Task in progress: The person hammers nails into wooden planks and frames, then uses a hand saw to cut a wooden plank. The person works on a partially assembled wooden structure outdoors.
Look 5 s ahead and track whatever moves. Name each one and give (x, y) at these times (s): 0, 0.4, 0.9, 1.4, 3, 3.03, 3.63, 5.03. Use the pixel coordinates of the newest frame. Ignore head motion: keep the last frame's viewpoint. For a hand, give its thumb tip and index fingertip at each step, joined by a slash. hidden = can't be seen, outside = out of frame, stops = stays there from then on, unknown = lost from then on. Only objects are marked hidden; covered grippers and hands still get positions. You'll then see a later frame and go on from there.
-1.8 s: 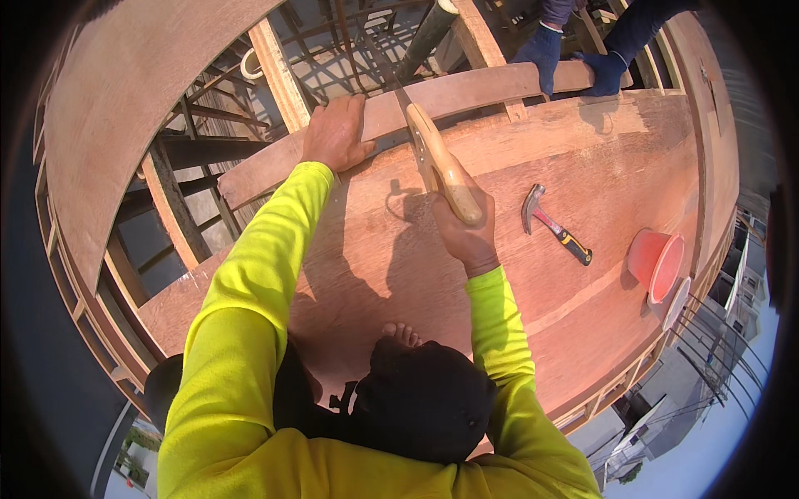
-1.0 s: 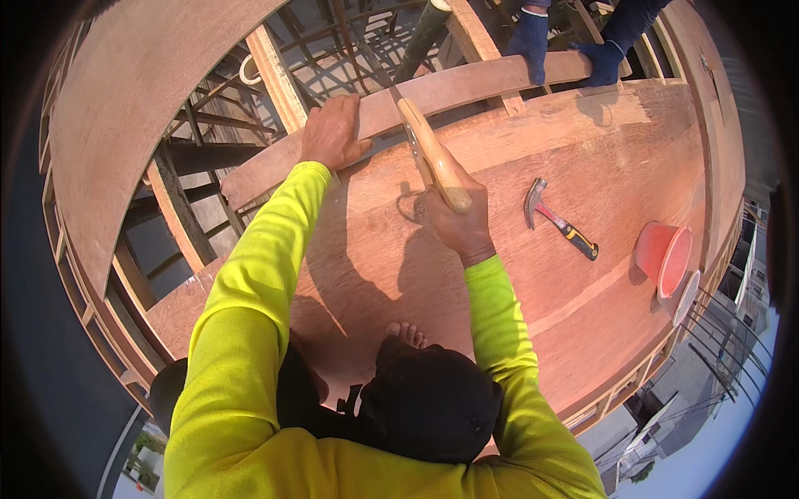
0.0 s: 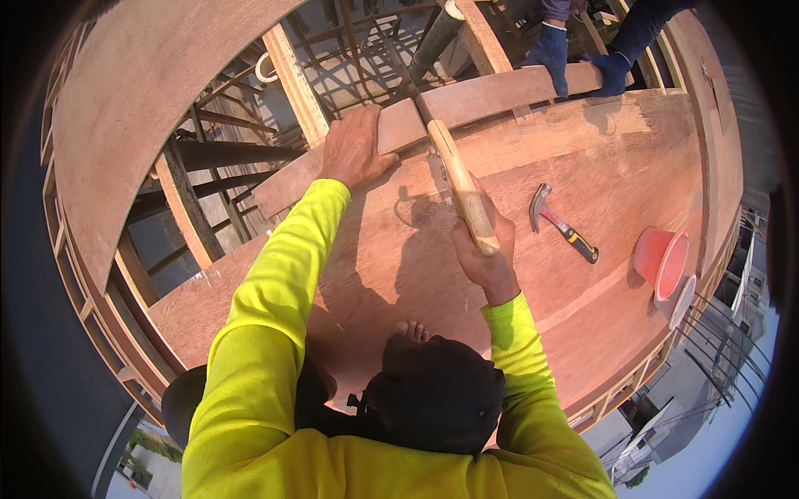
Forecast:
hand saw with wooden handle: (437, 135) (477, 222) (456, 146) (448, 150) (594, 292) stops
claw hammer with red, yellow and black handle: (561, 226) (561, 226) (561, 226) (561, 226) (546, 232) (541, 237) (522, 262) (422, 186)
wooden plank: (337, 155) (335, 154) (348, 158) (346, 161) (273, 211) (275, 212) (279, 209) (270, 168)
left hand: (393, 154)/(380, 105) (391, 155)/(376, 106) (399, 162)/(382, 111) (400, 159)/(386, 109) (309, 203)/(313, 164) (309, 205)/(312, 166) (310, 213)/(303, 180) (281, 169)/(277, 159)
right hand: (461, 218)/(468, 170) (496, 292)/(503, 249) (481, 235)/(489, 191) (490, 247)/(496, 206) (544, 242)/(548, 235) (535, 248)/(539, 241) (509, 273)/(510, 264) (399, 206)/(405, 176)

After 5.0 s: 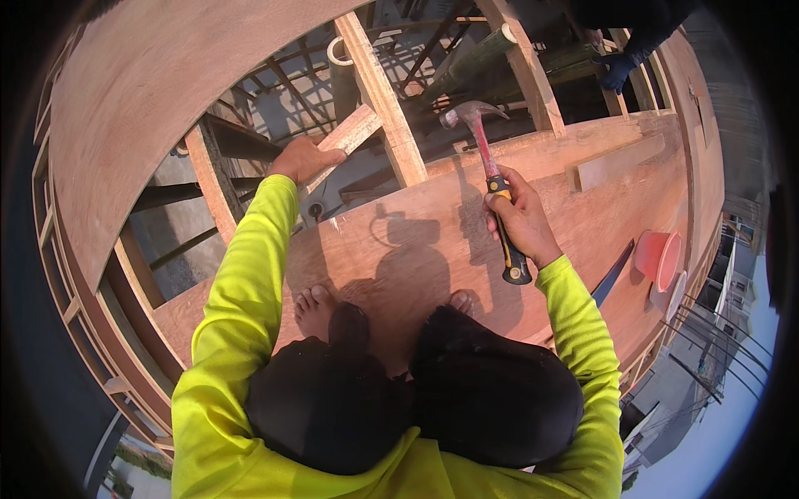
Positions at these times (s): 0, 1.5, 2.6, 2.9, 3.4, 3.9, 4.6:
claw hammer with red, yellow and black handle: (494, 182) outside outside outside outside (397, 15) hidden
wooden plank: (322, 156) (320, 187) (328, 185) (321, 191) stops
left hand: (338, 157)/(327, 148) (336, 195)/(321, 171) (347, 193)/(333, 168) (337, 198)/(325, 173) (335, 194)/(327, 168) (331, 197)/(327, 181) (330, 202)/(323, 184)
right hand: (489, 196)/(486, 171) outside outside (379, 25)/(384, 14) (392, 24)/(388, 6) (418, 48)/(407, 28) outside

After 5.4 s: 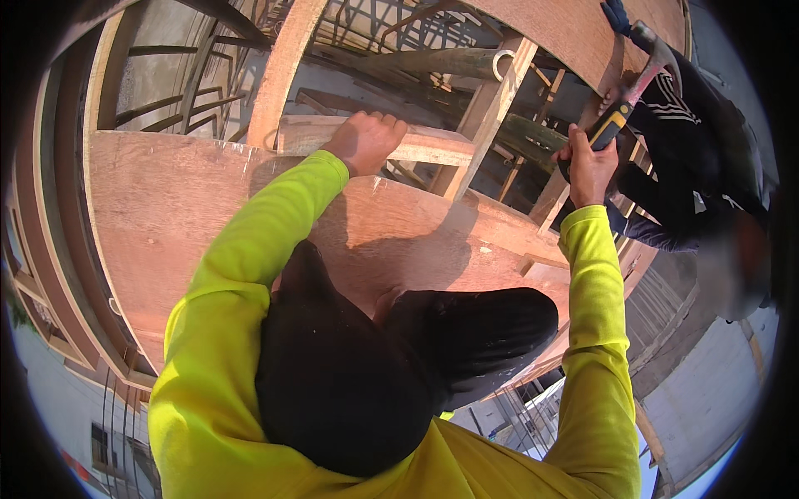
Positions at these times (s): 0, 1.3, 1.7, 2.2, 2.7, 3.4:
claw hammer with red, yellow and black handle: (623, 107) (544, 115) (507, 174) (506, 179) (506, 188) (505, 177)
left hand: (377, 149)/(388, 134) (355, 151)/(375, 133) (354, 135)/(374, 119) (356, 142)/(377, 126) (358, 153)/(379, 138) (343, 145)/(365, 130)
right hand: (596, 100)/(605, 99) (547, 162)/(543, 145) (520, 188)/(524, 175) (537, 153)/(541, 132) (533, 176)/(537, 158) (514, 203)/(516, 194)

